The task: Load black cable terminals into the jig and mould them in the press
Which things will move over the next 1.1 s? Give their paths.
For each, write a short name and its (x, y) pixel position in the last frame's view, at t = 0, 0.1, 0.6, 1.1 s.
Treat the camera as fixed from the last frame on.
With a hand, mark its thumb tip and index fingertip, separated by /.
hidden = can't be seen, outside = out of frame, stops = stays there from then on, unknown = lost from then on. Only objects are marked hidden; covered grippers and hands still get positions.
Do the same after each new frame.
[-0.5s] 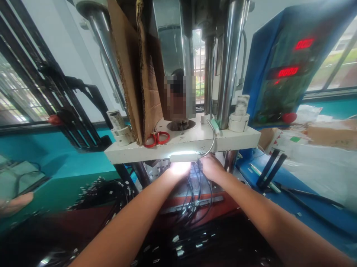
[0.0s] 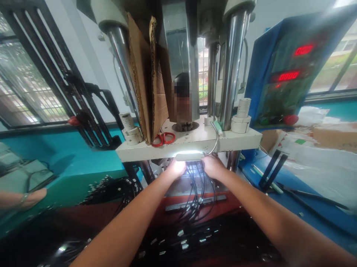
metal jig loaded with black cables: (194, 166) (194, 167) (189, 167) (185, 168)
left hand: (190, 162)/(188, 158) (187, 162)/(186, 159) (179, 165)/(178, 162) (174, 167)/(181, 162)
right hand: (204, 166)/(201, 163) (201, 166)/(200, 164) (200, 166)/(197, 163) (191, 163)/(191, 160)

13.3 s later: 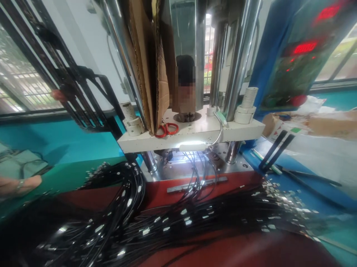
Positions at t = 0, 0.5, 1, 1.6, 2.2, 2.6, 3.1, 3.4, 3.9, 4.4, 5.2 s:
small bunch of black cables: hidden hidden hidden hidden (189, 211) (193, 213) (191, 210) (189, 207) (190, 205) stops

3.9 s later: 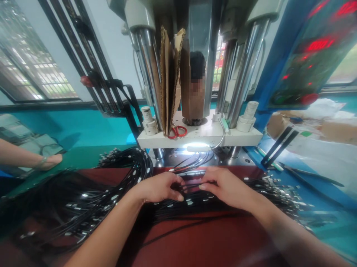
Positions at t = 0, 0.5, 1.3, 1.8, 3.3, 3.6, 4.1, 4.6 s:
small bunch of black cables: (192, 186) (191, 186) (191, 185) (190, 184) (190, 185) (191, 186) (197, 177) (199, 176)
left hand: (183, 201)/(186, 195) (183, 199)/(185, 194) (184, 192)/(184, 191) (184, 194)/(185, 192) (184, 195)/(185, 191) (187, 197)/(187, 194) (185, 190)/(183, 190) (175, 195)/(174, 188)
right hand: (203, 185)/(201, 188) (201, 187)/(197, 188) (202, 185)/(201, 188) (201, 181)/(198, 185) (201, 188)/(200, 186) (200, 189)/(200, 187) (214, 189)/(209, 166) (230, 177)/(221, 168)

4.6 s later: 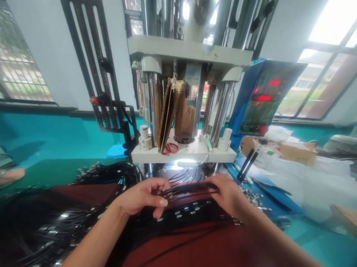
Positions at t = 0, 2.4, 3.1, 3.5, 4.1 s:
small bunch of black cables: (190, 188) (193, 194) (205, 188) (207, 186) (210, 184)
left hand: (170, 205)/(168, 200) (199, 223)/(199, 210) (203, 220)/(205, 212) (197, 215)/(198, 214) (205, 204)/(202, 205)
right hand: (214, 189)/(207, 181) (219, 166)/(210, 165) (203, 168)/(204, 166) (205, 164)/(200, 164) (207, 161)/(205, 161)

